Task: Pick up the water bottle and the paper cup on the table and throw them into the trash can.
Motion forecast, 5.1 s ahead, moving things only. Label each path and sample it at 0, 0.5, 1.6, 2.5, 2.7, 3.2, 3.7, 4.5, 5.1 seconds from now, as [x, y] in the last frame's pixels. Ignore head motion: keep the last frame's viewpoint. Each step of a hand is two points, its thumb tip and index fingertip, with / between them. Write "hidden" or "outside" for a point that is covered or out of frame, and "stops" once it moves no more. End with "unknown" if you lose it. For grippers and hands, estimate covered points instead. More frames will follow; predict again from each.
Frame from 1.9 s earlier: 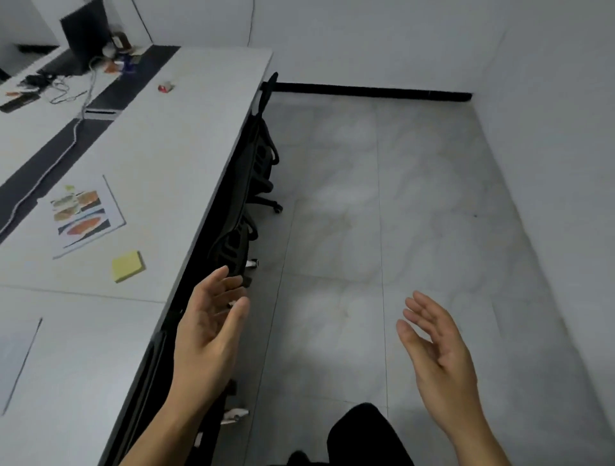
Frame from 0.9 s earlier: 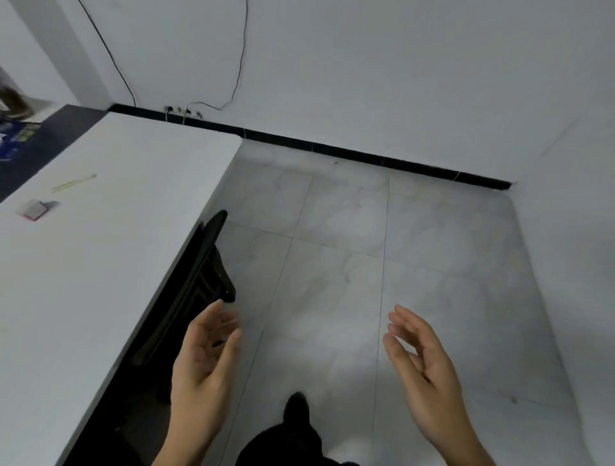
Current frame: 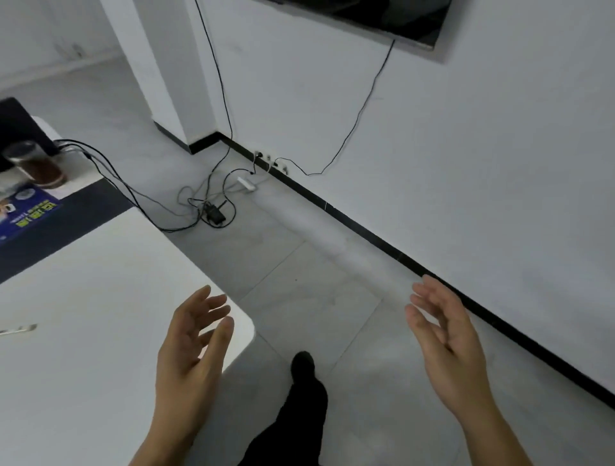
left hand: [226, 324]/[211, 290] [236, 117]/[225, 102] [69, 24]/[57, 28] outside outside outside outside outside outside
right hand: [412, 313]/[420, 279] [334, 124]/[336, 110] [121, 20]/[119, 18] outside outside outside outside outside outside

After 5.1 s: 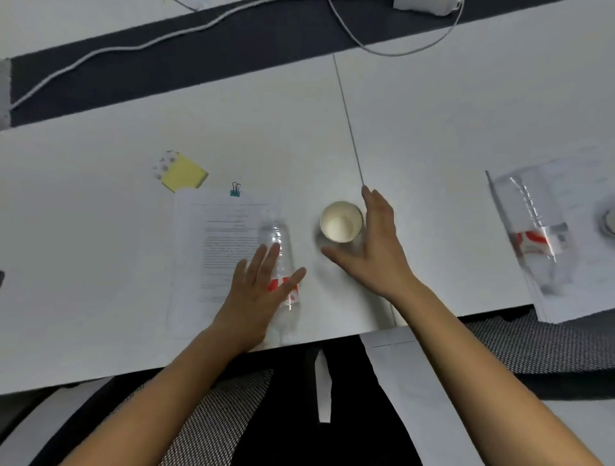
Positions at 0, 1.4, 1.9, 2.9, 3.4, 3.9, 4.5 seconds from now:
clear plastic water bottle with red label: [281, 274] outside hidden hidden hidden hidden hidden
white paper cup: [341, 222] outside hidden hidden hidden hidden hidden
left hand: [256, 309]/[296, 265] outside unknown

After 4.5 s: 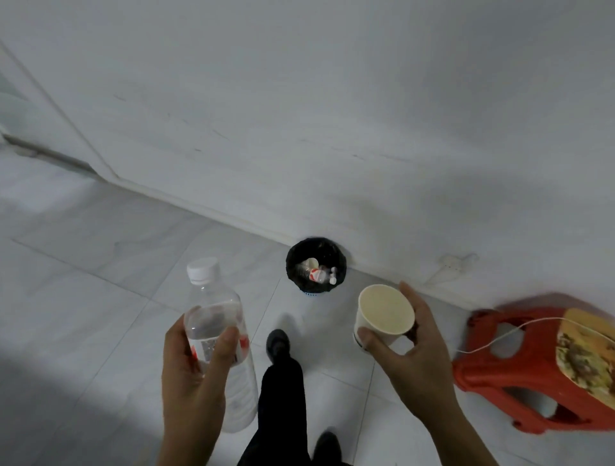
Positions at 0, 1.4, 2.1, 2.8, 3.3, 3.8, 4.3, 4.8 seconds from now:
clear plastic water bottle with red label: [219, 344] [286, 247] [303, 257] stops
white paper cup: [383, 316] [311, 255] hidden hidden hidden hidden hidden hidden
left hand: [229, 341]/[209, 312] [295, 245]/[283, 240] [297, 254]/[291, 249] [155, 238]/[115, 240] outside unknown
right hand: [360, 337]/[397, 287] [311, 264]/[323, 258] [325, 267]/[334, 262] [255, 156]/[246, 142] [303, 386]/[246, 377] unknown

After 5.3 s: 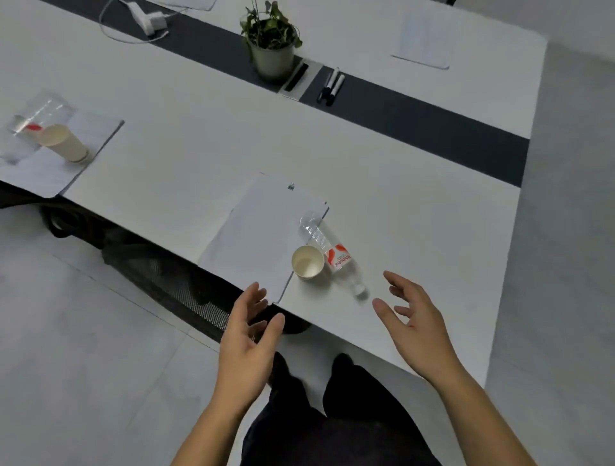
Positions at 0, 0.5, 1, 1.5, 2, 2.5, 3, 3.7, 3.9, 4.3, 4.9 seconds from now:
clear plastic water bottle with red label: [332, 254] [332, 254] [391, 207] outside outside outside hidden outside outside outside outside
white paper cup: [308, 262] [308, 262] [272, 173] [438, 310] outside outside outside outside outside outside outside
left hand: [279, 317]/[262, 283] [323, 277]/[293, 243] [293, 171]/[261, 140] [457, 355]/[447, 262] outside outside outside outside outside outside outside
right hand: [378, 300]/[384, 272] [342, 288]/[363, 263] [416, 193]/[430, 179] outside outside outside unknown

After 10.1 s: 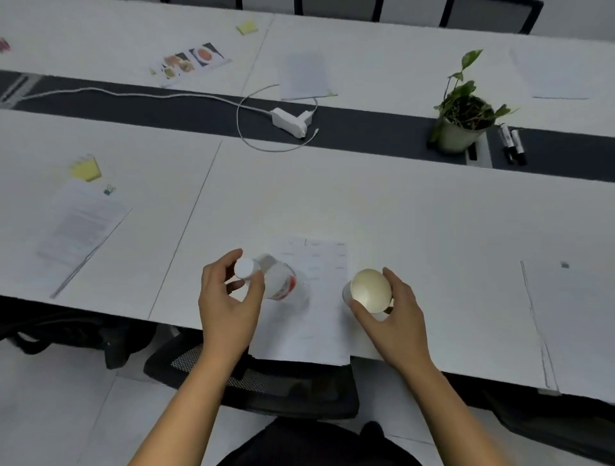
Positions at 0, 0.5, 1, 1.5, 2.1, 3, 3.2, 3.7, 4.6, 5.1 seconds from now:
clear plastic water bottle with red label: [272, 279] [446, 348] outside outside outside outside outside outside outside outside
white paper cup: [369, 292] outside outside outside outside outside outside outside outside outside
left hand: [257, 272]/[243, 250] [466, 308]/[457, 280] outside outside outside outside outside outside outside outside
right hand: [353, 300]/[385, 266] outside outside outside unknown

